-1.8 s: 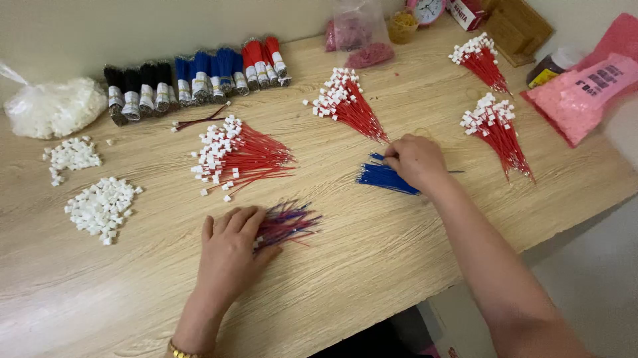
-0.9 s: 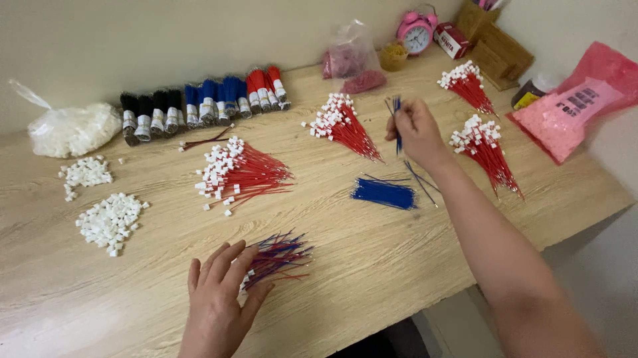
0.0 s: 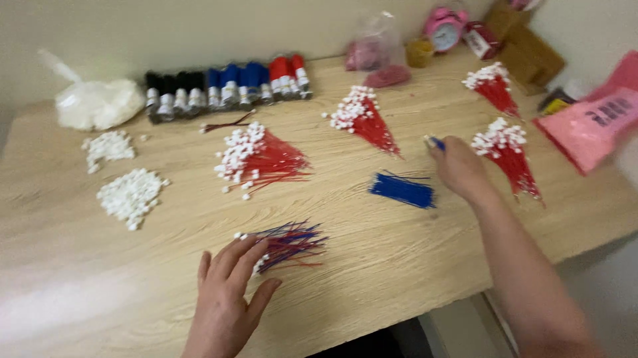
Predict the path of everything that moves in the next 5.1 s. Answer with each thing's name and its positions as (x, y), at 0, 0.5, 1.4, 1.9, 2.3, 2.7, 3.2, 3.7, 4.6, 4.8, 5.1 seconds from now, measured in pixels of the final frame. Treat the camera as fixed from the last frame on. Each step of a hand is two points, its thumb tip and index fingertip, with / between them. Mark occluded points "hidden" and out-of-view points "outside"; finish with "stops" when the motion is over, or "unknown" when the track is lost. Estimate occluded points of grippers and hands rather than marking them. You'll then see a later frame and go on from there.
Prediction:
small bunch of blue wires: (439, 146) (294, 243) (367, 231) (372, 189) (351, 186) (283, 208) (265, 205) (283, 200) (279, 201) stops
red wire with white connector: hidden hidden hidden (261, 190) (283, 198) (257, 217) (241, 218) (260, 212) (257, 218) stops
left hand: (277, 281)/(268, 244) (257, 265)/(229, 218) (250, 208)/(242, 200) (245, 201)/(238, 199) (265, 201)/(266, 193) (250, 219)/(253, 214) (235, 219)/(242, 215) (248, 213)/(257, 208) (242, 213)/(255, 209) stops
right hand: (430, 147)/(444, 154) (296, 247)/(294, 252) (354, 241)/(349, 237) (365, 193)/(361, 199) (335, 190)/(336, 194) (265, 213)/(266, 214) (246, 213)/(246, 215) (267, 212)/(271, 210) (265, 215)/(272, 211) stops

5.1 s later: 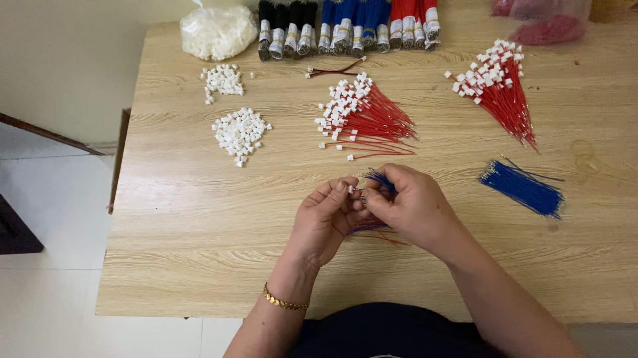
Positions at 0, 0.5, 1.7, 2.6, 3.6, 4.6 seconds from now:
small bunch of blue wires: (382, 181) (377, 189) (377, 173) (392, 175) (385, 179) (389, 166)
red wire with white connector: (377, 154) (377, 154) (367, 178) (367, 182) (362, 181) (366, 186)
left hand: (342, 183)/(356, 182) (352, 189)/(360, 190) (365, 179)/(364, 171) (359, 181)/(363, 178) (350, 183)/(357, 170) (354, 183)/(359, 174)
right hand: (367, 193)/(373, 187) (361, 192)/(365, 193) (379, 179)/(376, 180) (373, 179)/(374, 182) (371, 187)/(375, 182) (385, 174)/(383, 187)

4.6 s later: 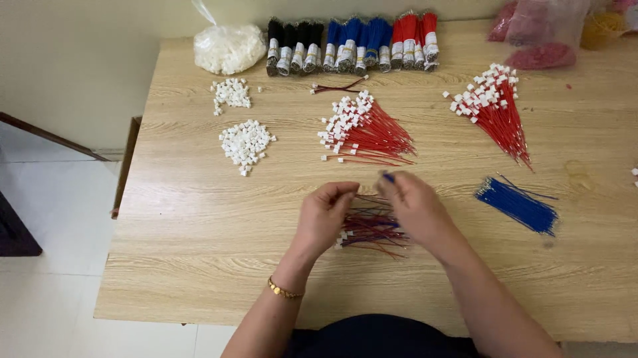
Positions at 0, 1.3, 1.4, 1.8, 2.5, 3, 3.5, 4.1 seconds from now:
small bunch of blue wires: (388, 179) (376, 185) (387, 186) (392, 180) (389, 181) (385, 185) stops
right hand: (384, 186)/(381, 199) (371, 187)/(371, 190) (372, 185)/(371, 187) (372, 186)/(376, 184) (374, 187)/(377, 186) (372, 190)/(375, 191) (373, 191)/(378, 192) (368, 188)/(377, 190)

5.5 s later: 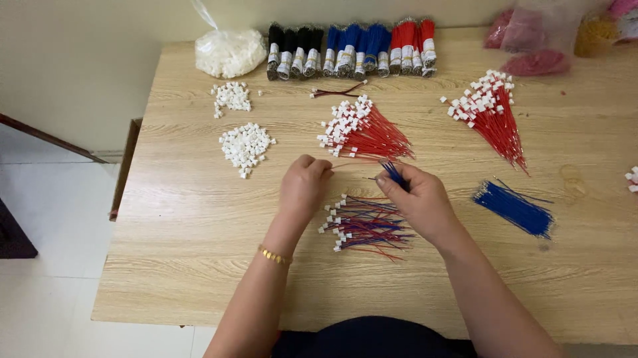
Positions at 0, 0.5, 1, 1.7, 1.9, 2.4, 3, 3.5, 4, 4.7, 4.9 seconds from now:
small bunch of blue wires: (395, 176) (386, 184) (385, 185) (385, 184) (385, 185) (376, 187) (413, 154) (386, 174) (383, 183) stops
red wire with white connector: (345, 166) (356, 190) (360, 188) (361, 188) (361, 189) (360, 191) hidden hidden hidden hidden hidden
red wire with white connector: hidden hidden hidden hidden hidden hidden (352, 156) (357, 167) (365, 187) stops
left hand: (332, 173)/(329, 166) (347, 188)/(349, 181) (348, 187)/(354, 178) (349, 187)/(354, 179) (350, 188)/(355, 179) (355, 190)/(358, 184) (344, 164)/(341, 156) (341, 166)/(340, 164) (361, 187)/(360, 180) (355, 188)/(357, 179) (353, 189)/(353, 179)
right hand: (380, 181)/(380, 179) (371, 189)/(372, 186) (372, 189)/(374, 187) (370, 188)/(375, 186) (370, 189)/(374, 186) (364, 191)/(369, 190) (408, 157)/(406, 169) (384, 180)/(383, 177) (377, 188)/(374, 186) (375, 186)/(375, 184) (371, 190)/(373, 189)

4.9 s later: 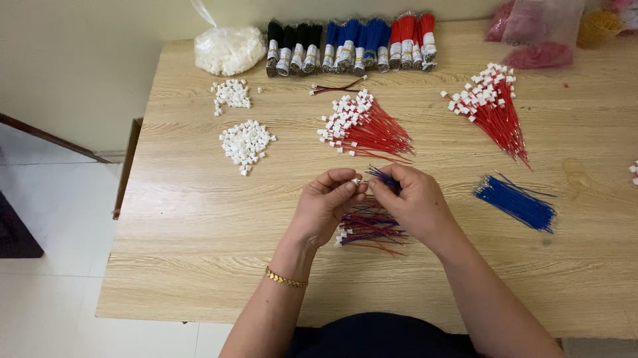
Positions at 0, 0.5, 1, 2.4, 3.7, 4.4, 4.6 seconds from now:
left hand: (353, 185)/(353, 175) (353, 186)/(353, 175) (360, 188)/(357, 179) (361, 165)/(361, 156) (351, 173)/(357, 162) (353, 176)/(357, 165) (356, 178)/(359, 167)
right hand: (370, 185)/(372, 184) (369, 183)/(375, 183) (366, 185)/(371, 184) (381, 172)/(379, 171) (373, 177)/(378, 176) stops

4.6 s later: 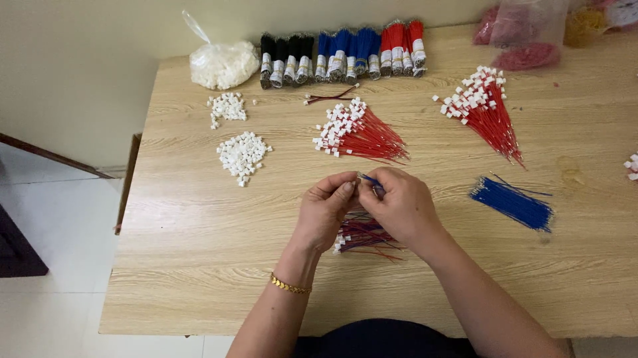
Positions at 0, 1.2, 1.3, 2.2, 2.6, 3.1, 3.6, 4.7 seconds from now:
small bunch of blue wires: (373, 183) (381, 167) (380, 167) (374, 177) stops
red wire with white connector: hidden (356, 157) (353, 163) (361, 176) stops
left hand: (351, 185)/(354, 174) (340, 159)/(334, 156) (341, 162)/(336, 156) (353, 177)/(354, 174) (352, 177)/(357, 179) (341, 174)/(353, 173) (340, 173)/(353, 174) (350, 174)/(358, 177)
right hand: (363, 185)/(368, 185) (378, 171)/(376, 168) (376, 171)/(375, 169) (367, 184)/(364, 182) (364, 181)/(365, 177) (362, 182)/(365, 179) (357, 183)/(365, 182) (363, 179)/(369, 181)

